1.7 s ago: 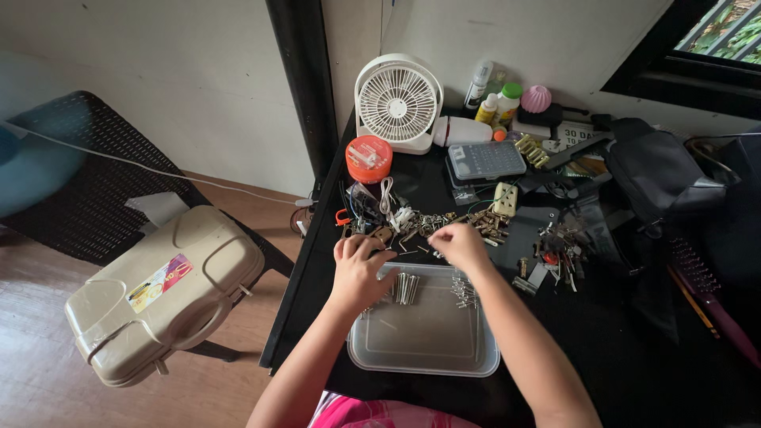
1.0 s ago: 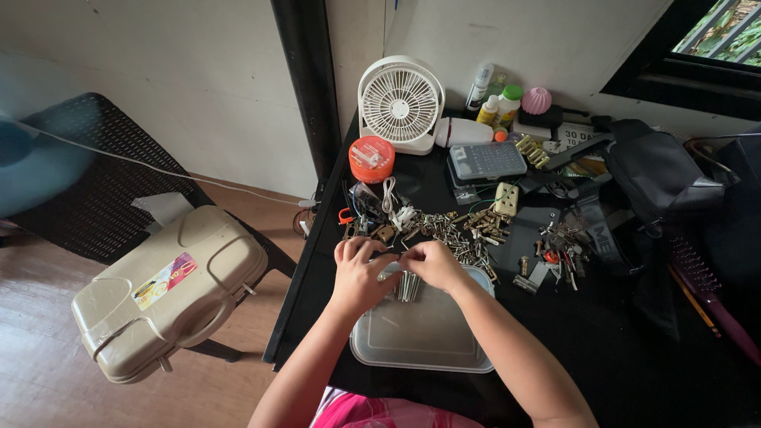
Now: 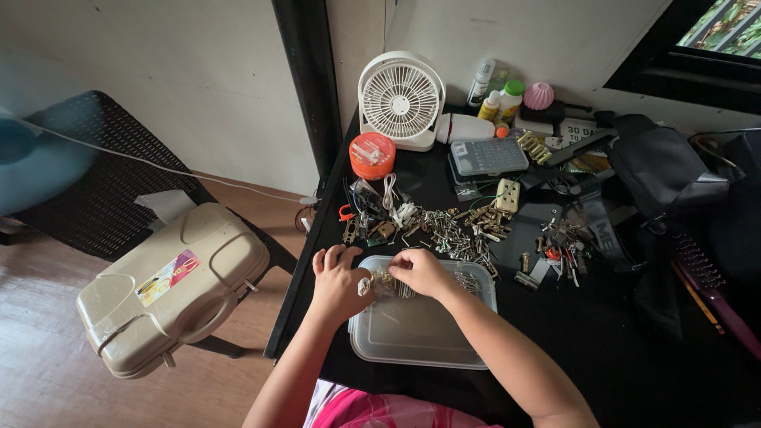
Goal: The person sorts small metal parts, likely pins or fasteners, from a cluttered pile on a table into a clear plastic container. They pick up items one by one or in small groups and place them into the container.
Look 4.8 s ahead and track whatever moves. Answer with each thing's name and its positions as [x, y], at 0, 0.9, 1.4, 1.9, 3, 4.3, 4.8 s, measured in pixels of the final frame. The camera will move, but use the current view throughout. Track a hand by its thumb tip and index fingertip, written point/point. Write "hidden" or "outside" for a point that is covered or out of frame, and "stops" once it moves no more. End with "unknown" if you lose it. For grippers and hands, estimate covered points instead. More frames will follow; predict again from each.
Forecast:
left hand: [373, 294]/[366, 282] [383, 281]/[376, 268] [386, 257]/[393, 246] [406, 271]/[407, 247] [393, 267]/[392, 250] [429, 319]/[451, 286] [378, 274]/[375, 262]
right hand: [389, 270]/[390, 269] [387, 270]/[389, 272] [444, 225]/[438, 229] [465, 235]/[465, 231] [455, 245]/[457, 240] [416, 239]/[415, 241] [386, 268]/[387, 266]

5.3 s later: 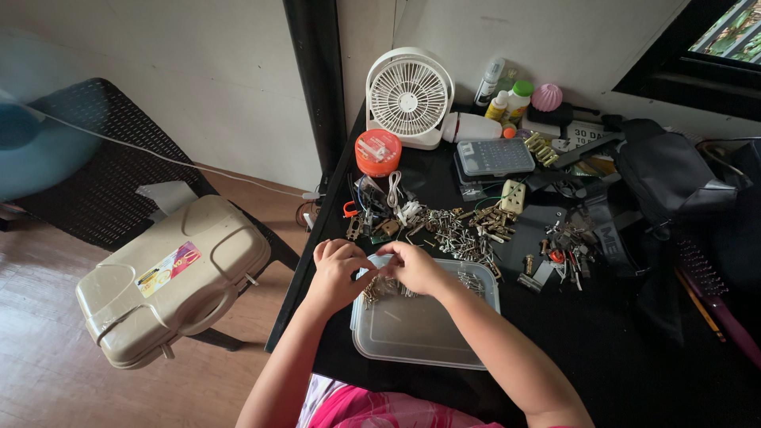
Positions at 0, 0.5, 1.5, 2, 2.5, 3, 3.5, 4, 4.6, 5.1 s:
clear plastic container: [427, 313] [427, 313] [427, 313] [426, 315] [440, 336] stops
small clear bag of screws: [378, 283] [375, 283] [388, 282] [394, 297] [394, 297] [394, 297] [394, 297] [394, 297] [385, 300] [395, 298]
left hand: [374, 275]/[371, 270] [367, 286]/[362, 282] [378, 276]/[372, 270] [371, 276]/[373, 265] [385, 295]/[385, 280] [388, 278]/[389, 267] [390, 272]/[388, 263] [396, 273]/[392, 260] [381, 306]/[377, 286] [384, 303]/[383, 285]
right hand: [380, 272]/[377, 256] [375, 284]/[371, 271] [421, 247]/[422, 235] [435, 261]/[431, 258] [449, 280]/[448, 277] [438, 253]/[438, 248] [427, 247]/[430, 241] [412, 265]/[408, 253] [387, 288]/[382, 272] [415, 263]/[418, 251]

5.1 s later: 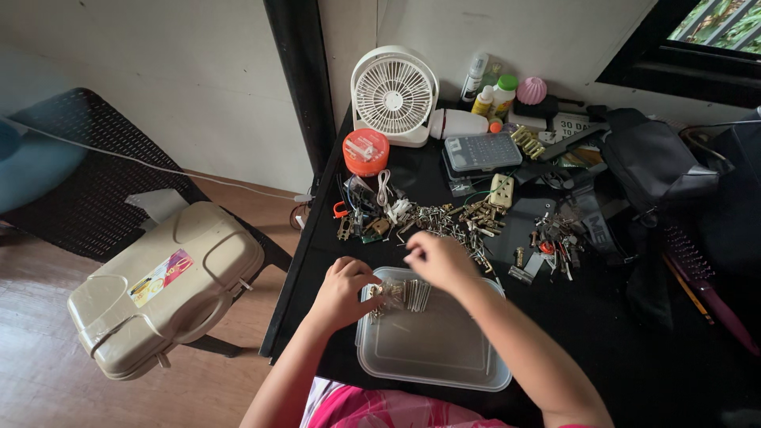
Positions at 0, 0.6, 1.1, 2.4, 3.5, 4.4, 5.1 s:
small clear bag of screws: [386, 295] [412, 287] [435, 281] [416, 288] [423, 289] hidden hidden
left hand: [379, 301]/[378, 283] [411, 290]/[411, 276] [421, 291]/[419, 276] [411, 293]/[411, 279] [413, 287]/[416, 281] [408, 284]/[409, 282] [416, 276]/[410, 270]
right hand: [409, 260]/[411, 248] [489, 249]/[491, 248] [486, 255]/[490, 252] [472, 255]/[473, 252] [432, 288]/[429, 278] [471, 245]/[468, 241] [463, 249]/[463, 244]

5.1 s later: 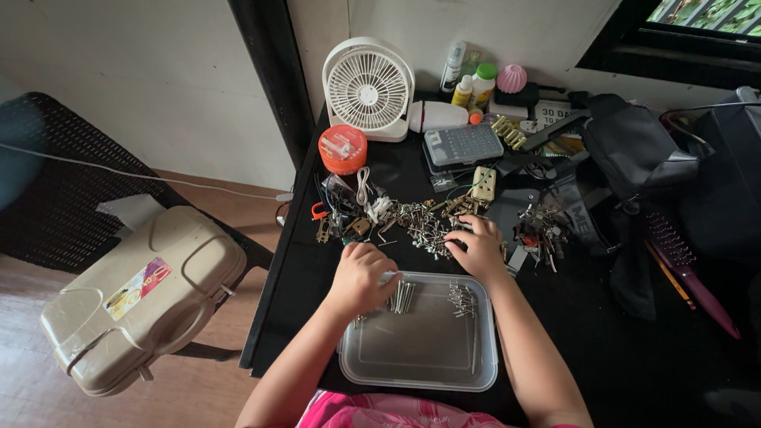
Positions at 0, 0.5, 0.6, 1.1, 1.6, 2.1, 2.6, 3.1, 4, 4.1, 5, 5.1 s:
small clear bag of screws: hidden [379, 301] [380, 300] [384, 300] [363, 304] [367, 289] stops
left hand: [398, 276]/[392, 270] [384, 276]/[378, 270] [384, 278]/[380, 271] [389, 299]/[389, 292] [347, 308]/[351, 294] [350, 297]/[350, 286] [358, 300]/[356, 290] [356, 299]/[358, 286] [356, 291]/[362, 267] [356, 292]/[362, 268] [414, 338]/[420, 270] [402, 317]/[400, 254]
right hand: [449, 245]/[448, 240] [453, 237]/[456, 236] [443, 249]/[446, 247] [408, 294]/[410, 289] [376, 317]/[377, 315] [376, 312]/[381, 312] [382, 315]/[386, 314] [382, 313]/[386, 313] [367, 321]/[377, 317] [368, 321]/[378, 317] [374, 252]/[375, 249] [402, 235]/[402, 233]

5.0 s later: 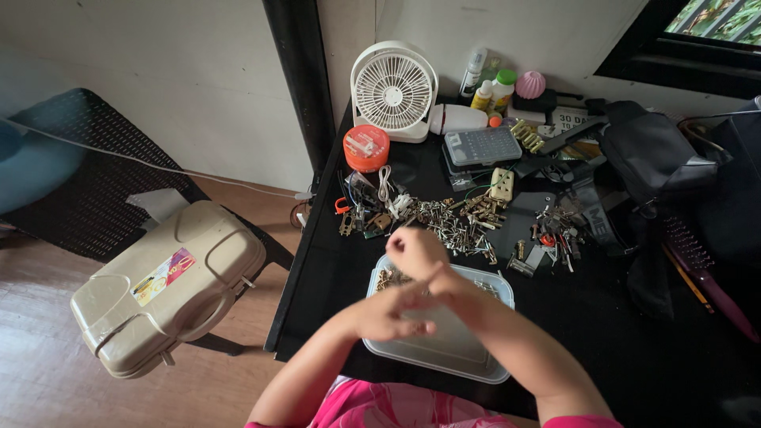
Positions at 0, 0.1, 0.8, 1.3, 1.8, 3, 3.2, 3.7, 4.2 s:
left hand: [432, 328]/[438, 264] [419, 309]/[418, 248] [387, 281]/[395, 259] [384, 303]/[385, 300] [379, 297]/[378, 298] [367, 288]/[364, 287] [370, 292]/[363, 284] [372, 293]/[369, 280] [377, 293]/[373, 285]
right hand: [390, 247]/[391, 244] [417, 231]/[417, 230] [456, 220]/[462, 221] [459, 213]/[463, 216] [424, 238]/[427, 236] [380, 315]/[384, 306] [379, 312]/[383, 311] [384, 320]/[396, 306] [380, 315]/[391, 309]

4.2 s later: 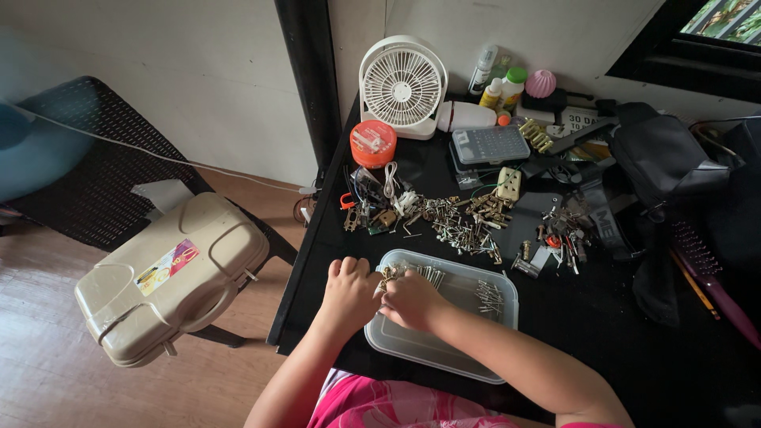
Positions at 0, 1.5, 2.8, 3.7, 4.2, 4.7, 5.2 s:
left hand: [380, 291]/[376, 282] [375, 303]/[376, 302] [392, 298]/[382, 281] [398, 278]/[391, 271] [386, 284]/[384, 276] [376, 304]/[378, 303] [381, 295]/[380, 294]
right hand: [383, 313]/[394, 307] [445, 239]/[448, 237] [441, 227]/[446, 228] [397, 263]/[397, 260] [401, 266]/[400, 263] [405, 272]/[405, 269] [405, 280]/[401, 275]

